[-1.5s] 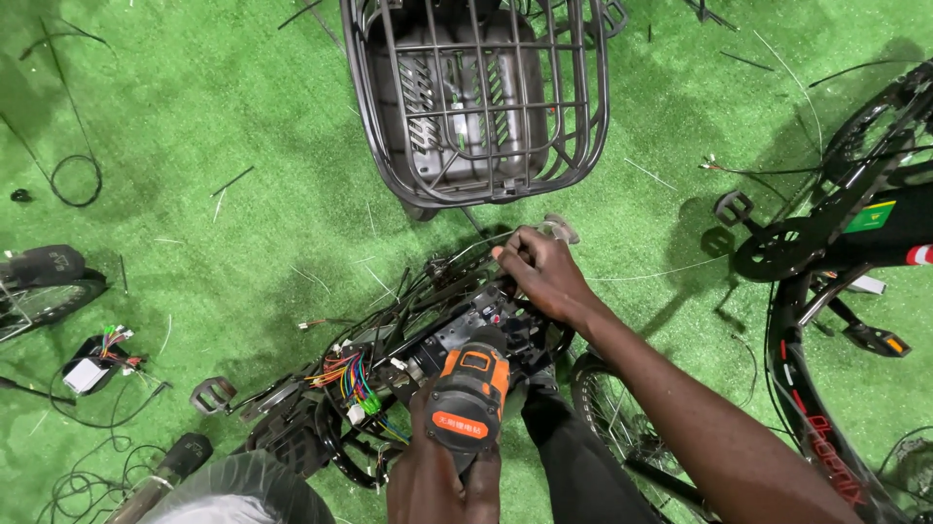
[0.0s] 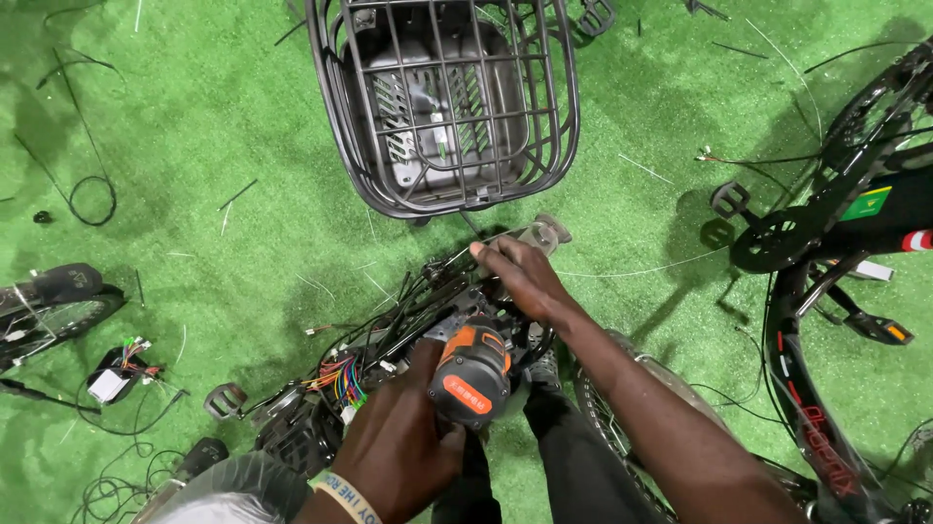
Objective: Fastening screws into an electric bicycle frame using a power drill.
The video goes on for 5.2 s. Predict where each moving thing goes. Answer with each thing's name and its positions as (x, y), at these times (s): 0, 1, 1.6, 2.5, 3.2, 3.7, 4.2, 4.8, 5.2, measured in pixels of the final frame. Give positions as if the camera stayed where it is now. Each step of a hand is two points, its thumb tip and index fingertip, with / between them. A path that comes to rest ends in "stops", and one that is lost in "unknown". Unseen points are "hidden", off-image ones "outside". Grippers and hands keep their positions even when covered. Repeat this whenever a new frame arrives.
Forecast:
orange and black cordless drill: (471, 374) (470, 386) (391, 392) (557, 515) (546, 494) (542, 486) (488, 434) (469, 462) (469, 462)
left hand: (447, 429)/(451, 353) (405, 386)/(456, 342) (342, 445)/(371, 370) (477, 489)/(481, 477) (496, 372)/(502, 365) (496, 379)/(496, 378) (485, 422)/(488, 413) (457, 509)/(457, 497) outside
right hand: (479, 245)/(487, 270) (476, 240)/(493, 267) (553, 335)/(546, 337) (533, 515)/(526, 502) (517, 490)/(519, 482) (509, 488)/(514, 482) (485, 457)/(501, 443) outside/(458, 504) outside/(415, 515)

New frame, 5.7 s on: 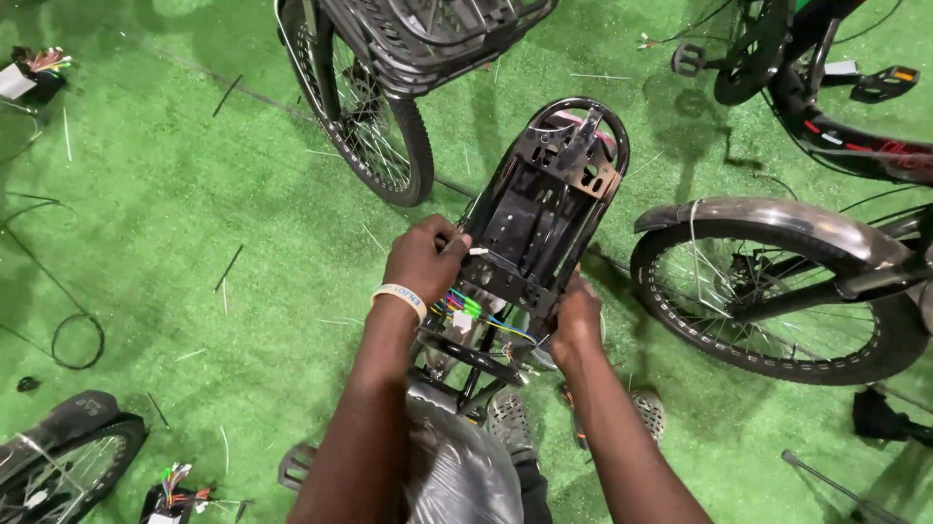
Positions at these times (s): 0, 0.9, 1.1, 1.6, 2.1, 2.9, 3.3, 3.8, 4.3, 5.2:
left hand: (467, 243)/(460, 245) (492, 242)/(473, 239) (499, 241)/(478, 236) (497, 241)/(480, 235) (496, 242)/(481, 237) (493, 245)/(484, 230) (481, 244)/(476, 228) (482, 230)/(488, 235) (495, 238)/(487, 225) (483, 238)/(485, 229)
right hand: (580, 281)/(565, 290) (593, 270)/(571, 275) (591, 267)/(571, 274) (599, 263)/(575, 267) (604, 239)/(591, 245) (610, 243)/(601, 247) (609, 246)/(587, 247) (605, 247)/(599, 249) (608, 238)/(602, 249) (600, 255)/(587, 259)

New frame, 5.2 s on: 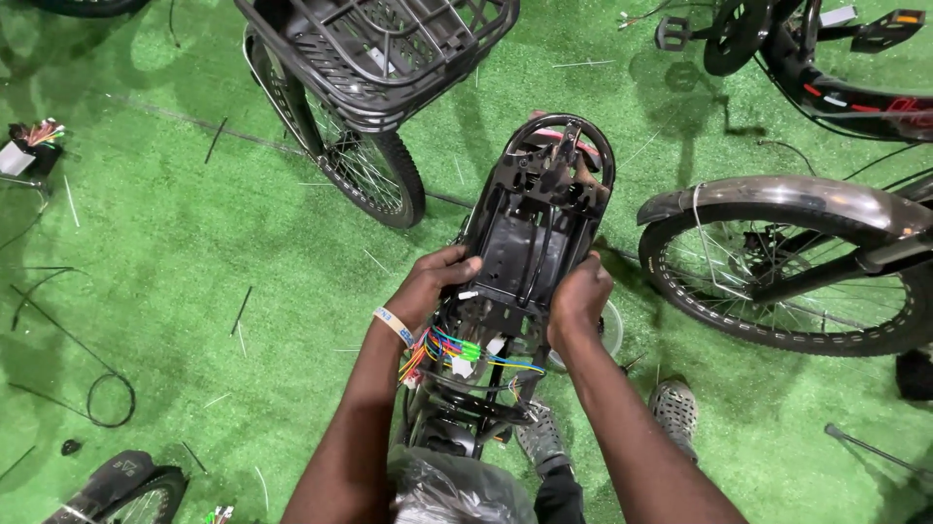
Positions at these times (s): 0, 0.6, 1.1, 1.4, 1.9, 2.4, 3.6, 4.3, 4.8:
orange and black cordless drill: (613, 367) (613, 367) (613, 367) (613, 367) (613, 367) hidden (611, 388) (608, 391) (709, 432)
left hand: (467, 265)/(469, 253) (460, 265)/(465, 261) (470, 263)/(465, 261) (462, 279)/(459, 278) (446, 284)/(455, 274) (450, 283)/(460, 273) (585, 343)/(595, 342) (582, 349)/(585, 335) (678, 361)/(676, 355)
right hand: (591, 264)/(580, 266) (570, 289)/(577, 285) (473, 324)/(471, 311) (458, 319)/(458, 312) (467, 321)/(467, 312) (463, 323)/(468, 320) (609, 413)/(628, 403) (604, 413)/(619, 405) (673, 448)/(677, 446)

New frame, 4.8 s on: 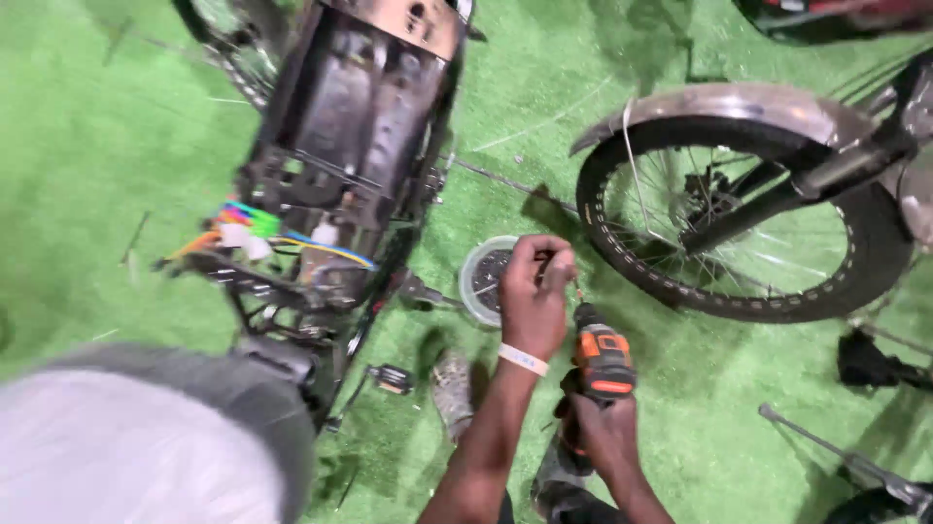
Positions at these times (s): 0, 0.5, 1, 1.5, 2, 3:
orange and black cordless drill: (602, 361) (322, 266) (205, 27) (309, 82) (332, 62) (360, 65)
left hand: (567, 261)/(566, 254) (127, 146)/(108, 130) (299, 152)/(296, 140) (300, 178)/(330, 145) (285, 175)/(314, 138) (282, 175)/(333, 140)
right hand: (569, 389)/(575, 388) (352, 325)/(361, 304) (277, 180)/(277, 151) (301, 179)/(299, 167) (302, 144)/(306, 137) (320, 136)/(327, 137)

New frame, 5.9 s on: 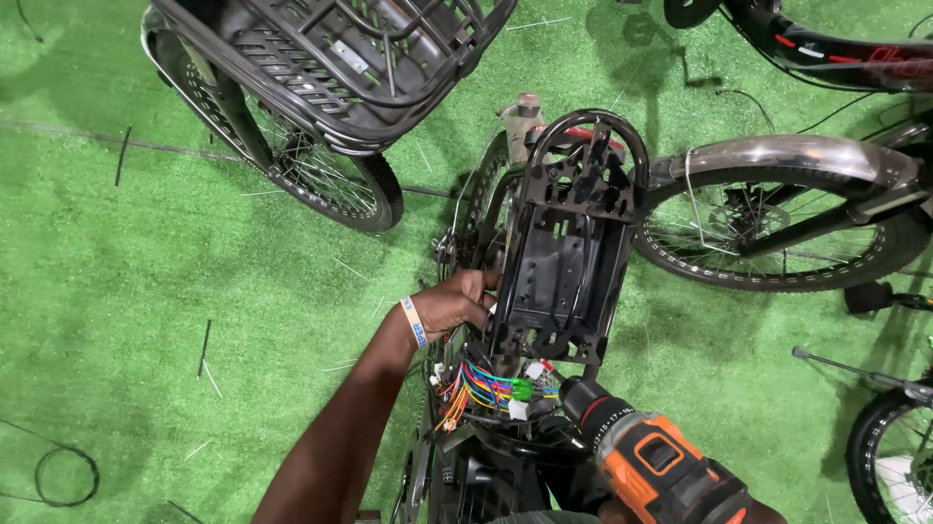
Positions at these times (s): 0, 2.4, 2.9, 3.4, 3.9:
orange and black cordless drill: hidden hidden hidden (632, 460) (616, 431)
left hand: (495, 329)/(511, 291) (499, 325)/(520, 283) (482, 311)/(496, 279) (497, 322)/(514, 282) (483, 321)/(473, 289)

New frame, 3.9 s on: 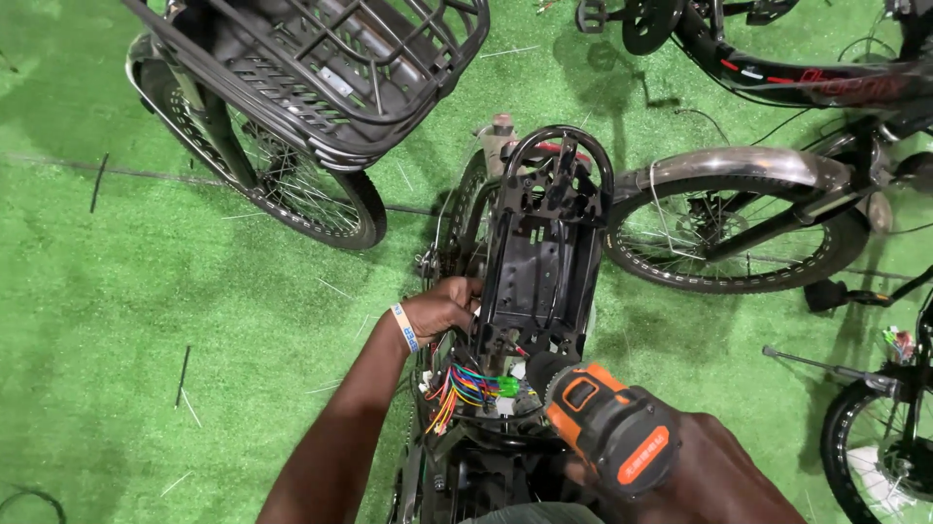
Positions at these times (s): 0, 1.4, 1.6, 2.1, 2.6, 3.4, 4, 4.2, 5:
orange and black cordless drill: (601, 419) (607, 426) (603, 424) (598, 437) (598, 428) (603, 427) (593, 440) (623, 464) (635, 460)
left hand: (471, 329)/(460, 299) (476, 330)/(495, 296) (476, 330)/(490, 289) (475, 331)/(490, 296) (474, 333)/(487, 305) (486, 317)/(484, 302) (500, 343)/(481, 310) (500, 343)/(479, 314) (515, 353)/(486, 321)
right hand: (577, 474)/(564, 416) (569, 478)/(559, 397) (570, 474)/(546, 409) (643, 468)/(618, 427) (613, 469)/(592, 427) (561, 493)/(545, 432) (504, 482)/(525, 485) (577, 521)/(579, 461) (673, 511)/(610, 485)

